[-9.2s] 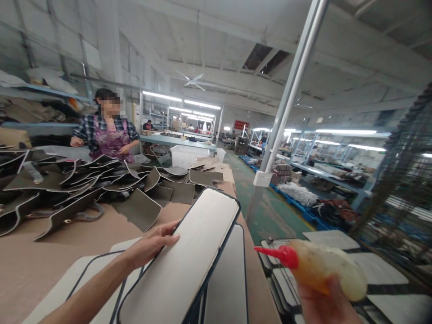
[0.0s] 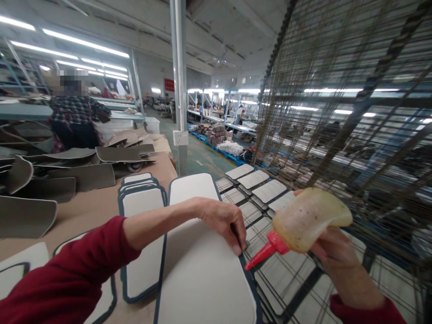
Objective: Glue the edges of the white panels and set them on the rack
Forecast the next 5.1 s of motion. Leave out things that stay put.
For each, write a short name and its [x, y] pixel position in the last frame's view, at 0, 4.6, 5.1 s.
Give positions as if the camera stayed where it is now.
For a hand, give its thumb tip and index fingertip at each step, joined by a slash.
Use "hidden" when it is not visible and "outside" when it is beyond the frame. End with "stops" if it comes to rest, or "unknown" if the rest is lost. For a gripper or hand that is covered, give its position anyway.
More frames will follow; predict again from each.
white panel with dark trim: [201, 261] [177, 249] [177, 247]
left hand: [243, 273]/[241, 260] [216, 226]/[211, 222] [216, 211]/[204, 211]

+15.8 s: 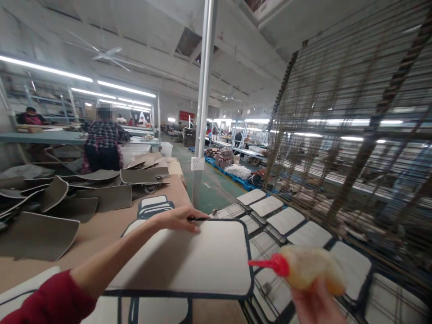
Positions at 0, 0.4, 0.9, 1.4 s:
glue squeeze bottle with red nozzle: [305, 268] [289, 237] [284, 234] [284, 243]
white panel with dark trim: [181, 257] [163, 272] [157, 268] [158, 266]
left hand: [201, 235]/[211, 227] [182, 243]/[193, 239] [176, 239]/[189, 235] [174, 236]/[189, 230]
right hand: [312, 272]/[306, 262] [291, 236]/[297, 230] [282, 233]/[291, 212] [281, 244]/[283, 224]

